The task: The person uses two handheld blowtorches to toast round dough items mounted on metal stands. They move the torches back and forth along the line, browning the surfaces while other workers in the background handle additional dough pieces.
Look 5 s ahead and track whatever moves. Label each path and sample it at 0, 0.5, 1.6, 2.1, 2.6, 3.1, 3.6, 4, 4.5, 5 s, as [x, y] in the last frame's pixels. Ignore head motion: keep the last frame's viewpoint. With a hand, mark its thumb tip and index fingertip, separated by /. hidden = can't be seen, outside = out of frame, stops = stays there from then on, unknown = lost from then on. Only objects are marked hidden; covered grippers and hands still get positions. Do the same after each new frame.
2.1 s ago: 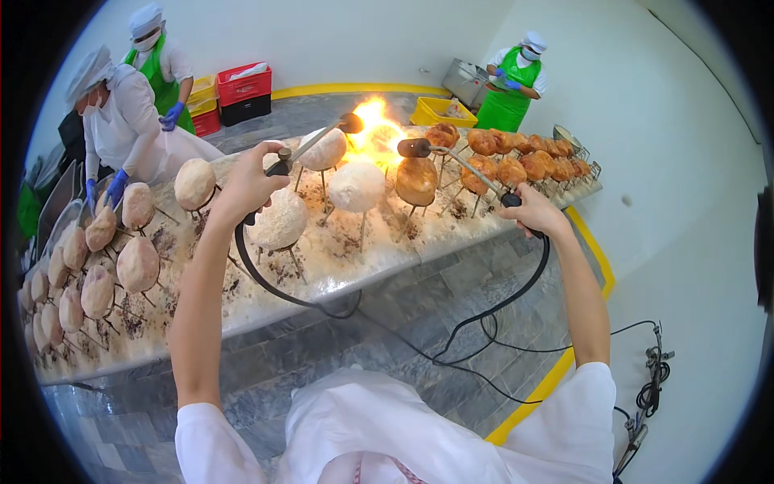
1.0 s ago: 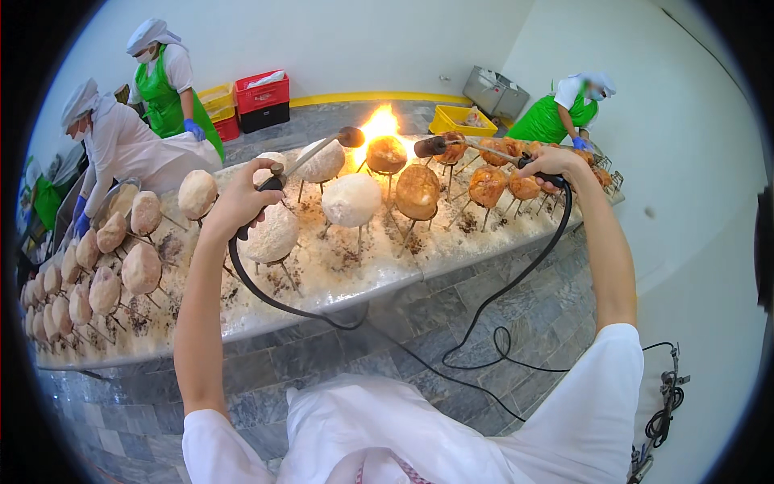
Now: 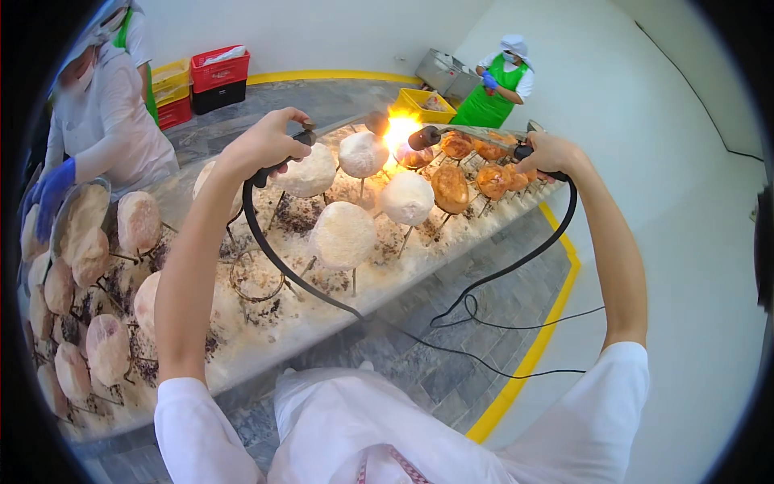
gas blowtorch with black handle: [327, 129] [317, 135] [346, 286] [310, 211] [343, 232] [436, 250] [419, 244] [452, 255] [530, 268] [556, 270]
gas blowtorch with black handle: [480, 137] [459, 144] [441, 370] [510, 353] [549, 302] [540, 316] [563, 277] [556, 250] [543, 271] [540, 262]
left hand: [306, 154]/[306, 124] [292, 168]/[296, 136] [266, 342]/[277, 263] [231, 234]/[264, 165] [253, 259]/[285, 188] [385, 309]/[378, 227] [372, 296]/[368, 227] [411, 332]/[400, 250] [530, 340]/[521, 284] [567, 328]/[561, 282]
right hand: [519, 171]/[532, 163] [495, 186]/[510, 170] [429, 432]/[438, 417] [515, 426]/[527, 406] [565, 364]/[571, 349] [552, 362]/[554, 352] [584, 317]/[585, 305] [579, 296]/[581, 274] [564, 308]/[564, 284] [555, 294]/[557, 275]

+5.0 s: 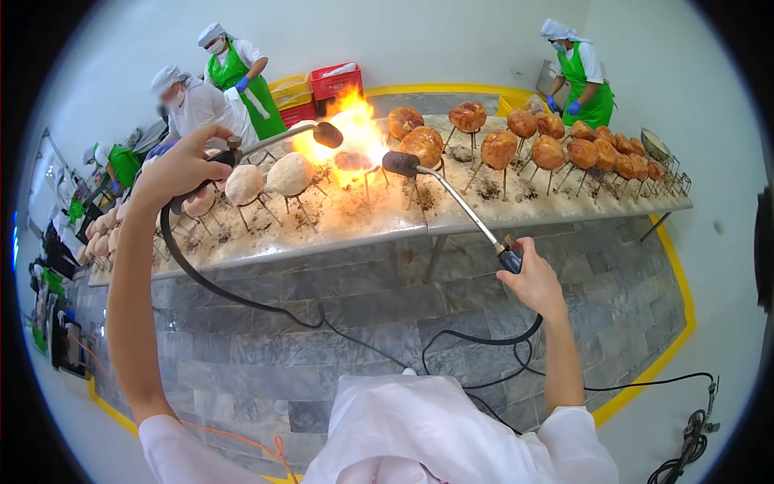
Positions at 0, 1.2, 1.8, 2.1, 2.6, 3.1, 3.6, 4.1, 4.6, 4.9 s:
gas blowtorch with black handle: [269, 142] [310, 116] [279, 247] [280, 246] [271, 253] [276, 248] [258, 213] [242, 183] [230, 163] [227, 158]
gas blowtorch with black handle: [464, 207] [403, 258] [435, 178] [414, 196] [390, 166] [419, 170] [424, 164] [438, 172] [374, 256] [361, 240]
left hand: [221, 175]/[226, 138] [290, 134]/[287, 110] [282, 316]/[267, 292] [283, 313]/[270, 291] [272, 323]/[261, 301] [278, 314]/[265, 293] [256, 271]/[243, 249] [230, 231]/[221, 209] [215, 200]/[214, 179] [212, 193]/[215, 173]
right hand: [501, 269]/[516, 242] [412, 321]/[415, 316] [465, 240]/[477, 233] [460, 259]/[476, 253] [433, 224]/[451, 217] [461, 228]/[477, 224] [470, 215]/[484, 208] [476, 225]/[486, 226] [379, 319]/[379, 316] [352, 309]/[359, 307]

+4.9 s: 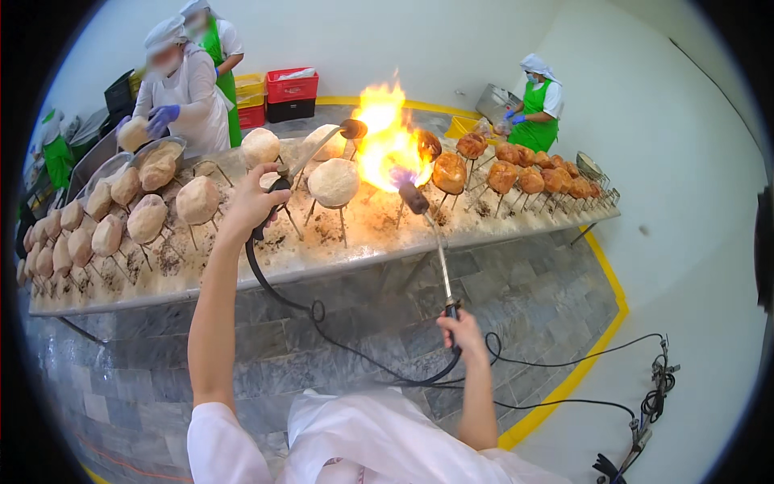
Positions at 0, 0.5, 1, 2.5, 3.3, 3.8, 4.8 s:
gas blowtorch with black handle: [311, 154] [291, 160] [302, 153] [312, 185] [316, 182] [320, 163] [302, 186]
gas blowtorch with black handle: [441, 257] [464, 205] [447, 150] [436, 112] [440, 106] [450, 117] [425, 107]
left hand: [286, 196]/[279, 170] [275, 199]/[270, 177] [288, 193]/[279, 169] [310, 235]/[293, 212] [310, 231]/[295, 208] [316, 209]/[301, 188] [297, 240]/[283, 219]
right hand: [440, 320]/[443, 317] [497, 267]/[510, 262] [477, 198]/[494, 195] [487, 142]/[499, 133] [479, 127]/[492, 124] [494, 139]/[503, 138] [469, 125]/[479, 119]

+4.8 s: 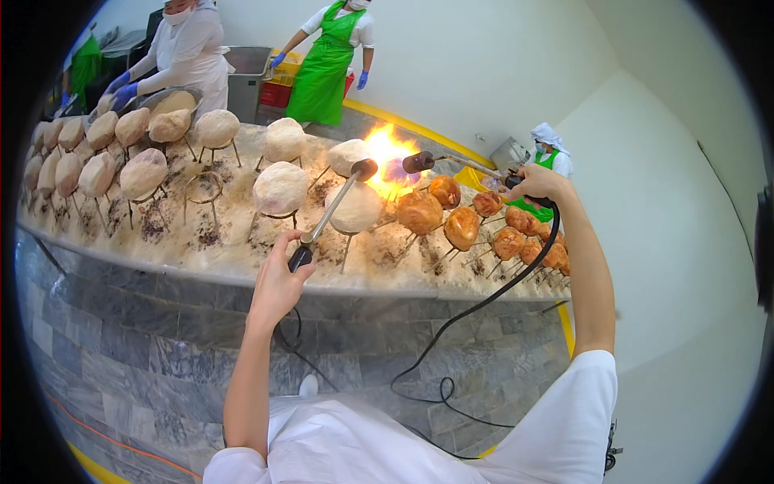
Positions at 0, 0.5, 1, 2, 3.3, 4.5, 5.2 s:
gas blowtorch with black handle: [330, 211] [289, 228] [264, 279] [324, 339] [396, 358] [430, 353] [365, 368]
gas blowtorch with black handle: [475, 166] [449, 164] [472, 251] [429, 342] [451, 312] [425, 318] [464, 274]
left hand: [310, 268]/[299, 239] [266, 305]/[255, 268] [258, 377]/[236, 340] [329, 425]/[301, 395] [408, 425]/[382, 410] [431, 417]/[412, 399] [374, 429]/[346, 407]
right hand: [512, 199]/[523, 196] [489, 202]/[501, 195] [508, 326]/[514, 311] [436, 417]/[441, 401] [467, 375]/[465, 364] [437, 370]/[434, 364] [487, 324]/[489, 317]

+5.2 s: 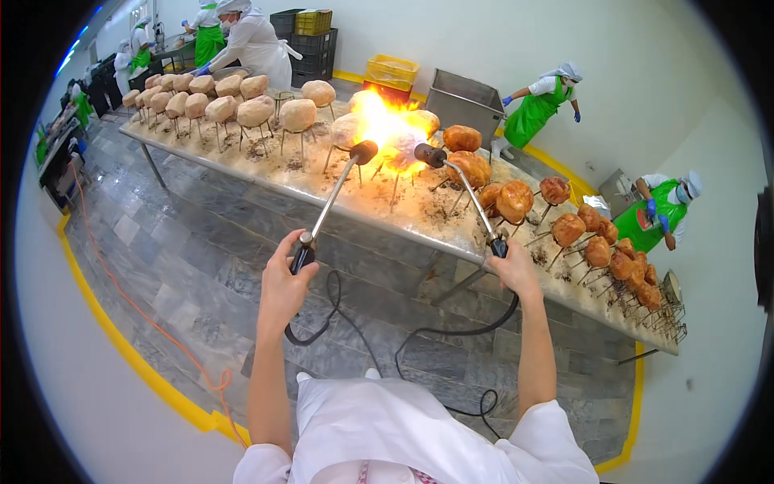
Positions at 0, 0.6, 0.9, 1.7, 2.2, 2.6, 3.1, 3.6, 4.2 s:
gas blowtorch with black handle: [329, 202] [312, 182] [306, 194] [350, 156] [361, 145] [318, 135] [274, 127] [297, 108] [321, 101]
gas blowtorch with black handle: [473, 196] [477, 190] [466, 167] [492, 240] [458, 240] [460, 201] [421, 166] [451, 155] [451, 144]
left hand: [315, 269]/[305, 235] [296, 234]/[289, 208] [288, 244]/[281, 219] [319, 198]/[311, 171] [339, 174]/[331, 155] [292, 165]/[294, 150] [249, 156]/[259, 142] [277, 134]/[284, 121] [302, 126]/[308, 116]
right hand: [494, 259]/[501, 257] [510, 249]/[521, 246] [502, 217]/[514, 212] [506, 296]/[507, 292] [459, 300]/[461, 297] [474, 264]/[484, 262] [440, 228]/[461, 229] [470, 210]/[489, 213] [471, 191]/[488, 196]

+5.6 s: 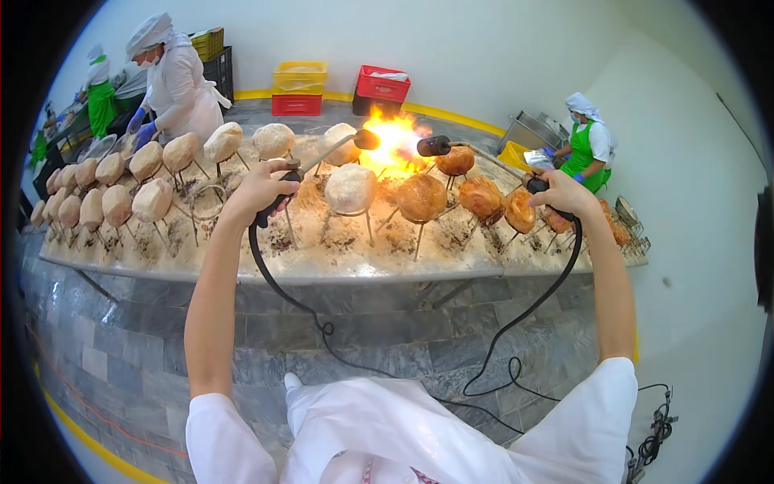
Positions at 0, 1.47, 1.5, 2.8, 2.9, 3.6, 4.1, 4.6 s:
gas blowtorch with black handle: [323, 155] [352, 126] [352, 126] [282, 156] [280, 159] [258, 237] [289, 295] [306, 306]
gas blowtorch with black handle: [493, 161] [491, 167] [492, 165] [445, 130] [441, 126] [506, 169] [496, 167] [482, 242]
left hand: [296, 187]/[297, 172] [323, 151]/[324, 130] [323, 151]/[323, 130] [259, 188]/[265, 170] [255, 194]/[261, 174] [245, 324]/[229, 293] [302, 402]/[268, 371] [321, 394]/[288, 366]
right hand: [533, 202]/[544, 200] [514, 208]/[524, 208] [514, 205]/[525, 204] [486, 163]/[503, 163] [479, 158]/[497, 158] [540, 206]/[553, 206] [518, 201]/[528, 202] [515, 302]/[518, 291]

